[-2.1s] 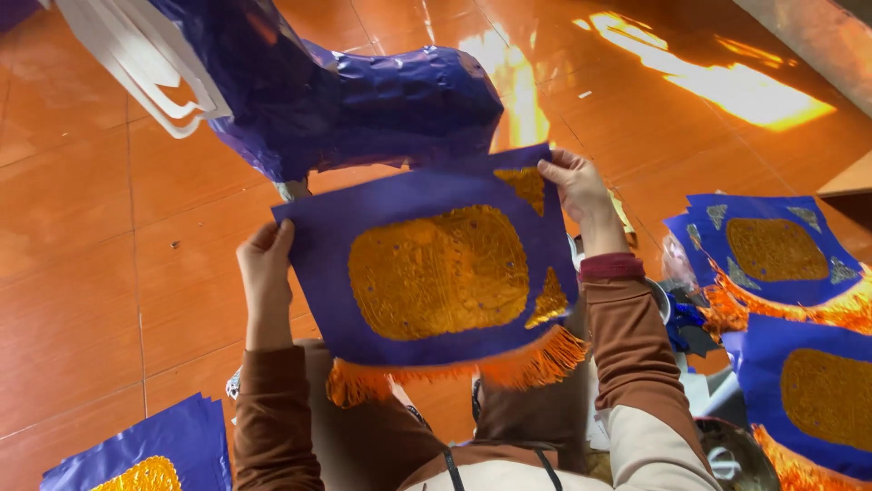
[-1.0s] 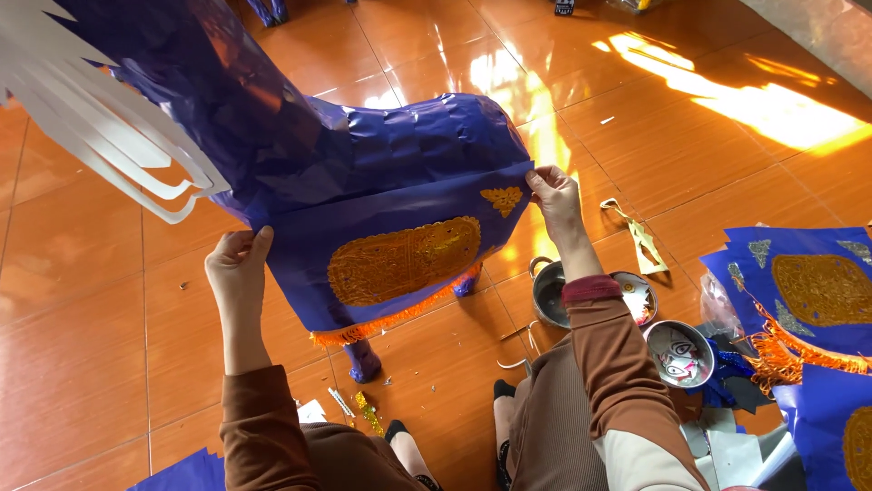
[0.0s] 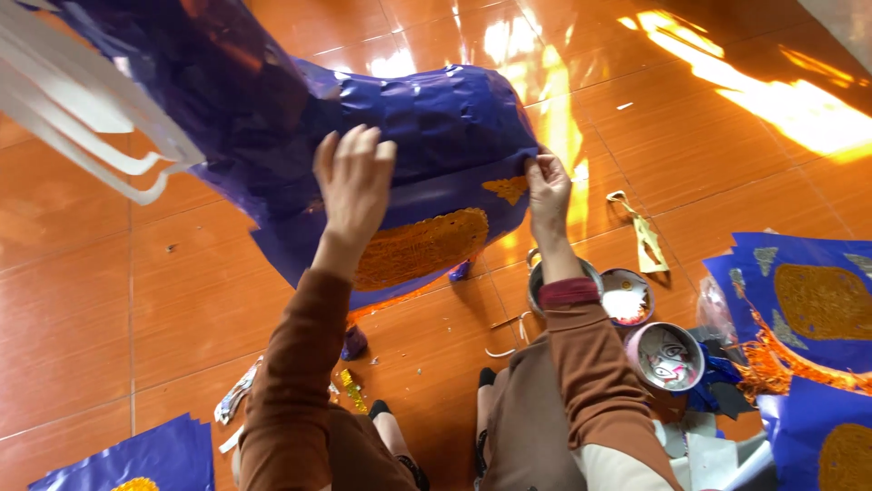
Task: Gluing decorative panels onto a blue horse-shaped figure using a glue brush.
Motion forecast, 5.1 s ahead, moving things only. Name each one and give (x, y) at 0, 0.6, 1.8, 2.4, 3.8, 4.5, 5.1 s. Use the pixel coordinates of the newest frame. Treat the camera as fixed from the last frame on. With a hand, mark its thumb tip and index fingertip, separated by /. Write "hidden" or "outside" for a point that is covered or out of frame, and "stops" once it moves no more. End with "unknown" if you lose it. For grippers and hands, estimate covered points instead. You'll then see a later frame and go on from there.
blue panel with gold oval and orange fringe: (411, 248) (427, 250) (407, 235) (408, 230) stops
left hand: (386, 154)/(393, 141) (398, 202)/(383, 207) (379, 152)/(378, 173) (462, 113)/(435, 83) (456, 120)/(433, 94) (451, 117)/(430, 92) (448, 113)/(428, 86)
right hand: (528, 158)/(528, 162) (528, 151)/(529, 160) (527, 154)/(523, 163) (526, 158)/(522, 166) (524, 142)/(525, 146) (508, 150)/(513, 146) (525, 135)/(527, 139)

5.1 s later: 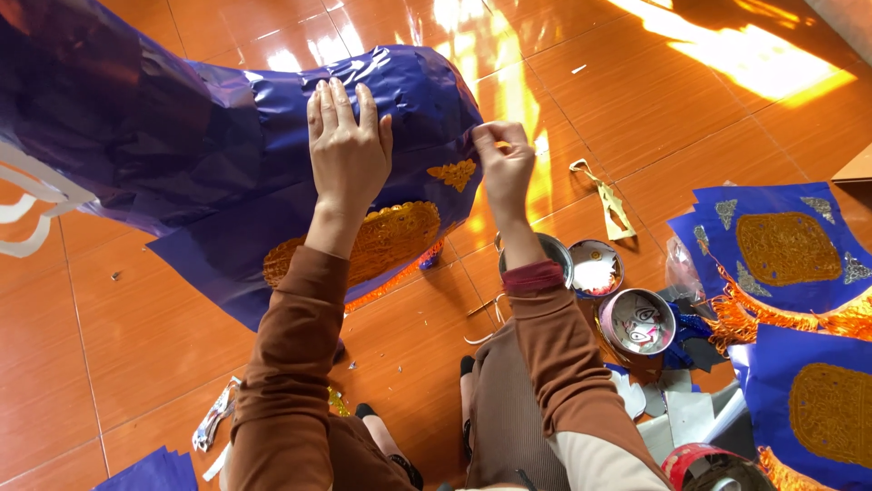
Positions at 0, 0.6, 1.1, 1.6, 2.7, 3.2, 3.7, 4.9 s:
blue panel with gold oval and orange fringe: (356, 247) (343, 277) (312, 295) (291, 306) (317, 283) (335, 275) (344, 265) (364, 260)
left hand: (386, 113)/(359, 85) (166, 221)/(135, 211) (195, 265)/(161, 266) (177, 260)/(163, 269) (199, 232)/(60, 210) (189, 228)/(61, 208) (234, 233)/(278, 234) (437, 104)/(405, 79)
right hand: (474, 129)/(476, 133) (484, 164)/(485, 157) (319, 219)/(311, 200) (270, 217)/(239, 141) (216, 233)/(204, 138) (326, 189)/(307, 107) (440, 187)/(425, 171) (488, 131)/(488, 120)

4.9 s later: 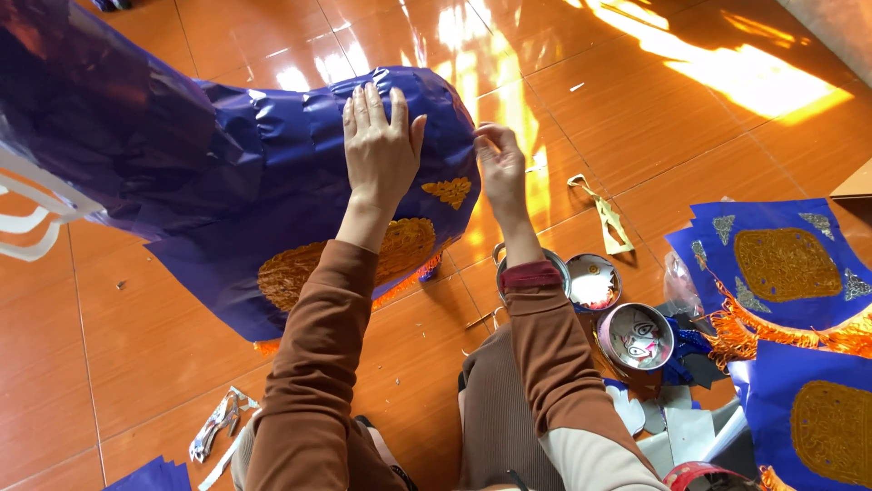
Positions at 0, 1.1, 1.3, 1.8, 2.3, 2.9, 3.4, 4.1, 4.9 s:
left hand: (423, 114)/(392, 90) (207, 268)/(206, 276) (209, 270)/(207, 275) (175, 279)/(159, 288) (444, 116)/(410, 89) (437, 121)/(412, 94) (433, 119)/(410, 93) (431, 118)/(408, 92) (351, 347)/(352, 335)
right hand: (474, 141)/(475, 130) (476, 203)/(474, 181) (478, 203)/(478, 181) (482, 156)/(477, 145) (471, 152)/(470, 146) (467, 149)/(472, 150) (470, 137)/(475, 133) (506, 126)/(503, 118) (489, 292)/(499, 287)

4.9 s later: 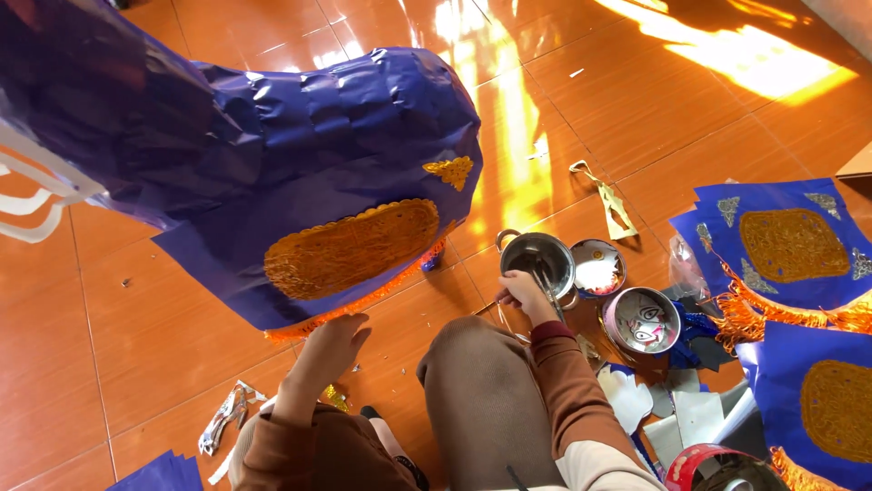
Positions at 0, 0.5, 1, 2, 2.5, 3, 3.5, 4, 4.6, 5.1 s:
thin dark glue brush: (549, 296) (549, 296) (549, 296) hidden hidden hidden hidden hidden (554, 292) (566, 290)
left hand: (367, 332)/(367, 321) (380, 335)/(379, 320) (381, 337)/(380, 320) (381, 339)/(382, 320) (380, 339)/(381, 321) (381, 339)/(382, 320) (367, 334)/(365, 315) (267, 352)/(253, 347) (367, 299)/(357, 301) (386, 214)/(384, 207)
right hand: (497, 276)/(506, 272) (469, 146)/(458, 129) (454, 149)/(457, 145) (458, 127)/(457, 96) (466, 128)/(467, 89) (475, 105)/(474, 79) (508, 153)/(504, 129) (483, 232)/(481, 233) (556, 306)/(560, 300) (572, 320)/(561, 305)

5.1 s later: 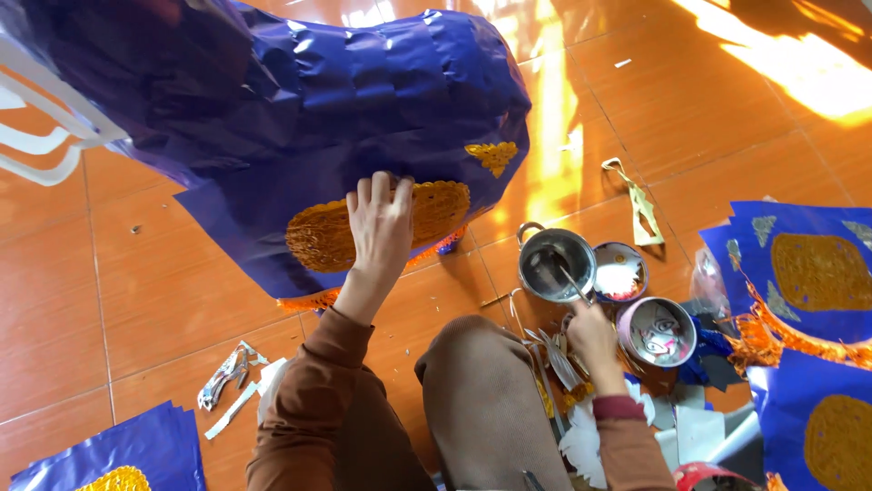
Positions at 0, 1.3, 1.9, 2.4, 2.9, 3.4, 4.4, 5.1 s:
thin dark glue brush: (576, 288) (472, 253) (458, 256) (471, 266) (484, 262) (488, 261) (573, 283) (581, 293)
left hand: (410, 190)/(409, 183) (393, 233)/(393, 223) (378, 219)/(408, 212) (387, 221)/(415, 213) (433, 228)/(433, 219) (431, 233)/(430, 222) (438, 201)/(444, 180) (348, 240)/(366, 225)
right hand: (579, 318)/(568, 303) (495, 280)/(489, 269) (481, 280)/(477, 270) (493, 294)/(489, 284) (507, 294)/(500, 283) (507, 292)/(506, 282) (580, 316)/(577, 307) (504, 203)/(490, 195)

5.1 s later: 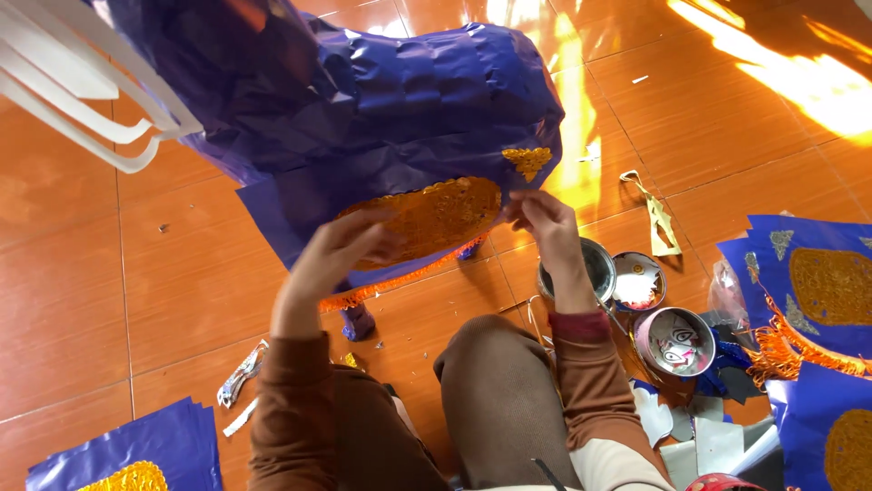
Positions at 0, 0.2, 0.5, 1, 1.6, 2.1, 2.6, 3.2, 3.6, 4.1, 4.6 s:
blue panel with gold oval and orange fringe: (416, 222) (416, 222) (410, 223) (411, 216) (409, 221) (411, 221) (395, 235) (378, 255) (373, 261) (365, 263) (366, 263)
left hand: (377, 230)/(393, 217) (328, 231)/(345, 227) (332, 239)/(343, 221) (282, 244)/(268, 230) (270, 234)/(272, 237) (264, 227)/(268, 232) (267, 230)/(265, 232) (262, 229)/(262, 230) (267, 218)/(259, 217) (269, 215)/(257, 214) (265, 211)/(253, 214)
right hand: (524, 203)/(511, 195) (469, 217)/(456, 208) (433, 199)/(415, 181) (542, 202)/(551, 173) (524, 201)/(525, 191) (528, 201)/(532, 194) (452, 174)/(440, 152) (278, 186)/(262, 140) (293, 222)/(303, 172) (254, 201)/(246, 191) (266, 185)/(227, 138)

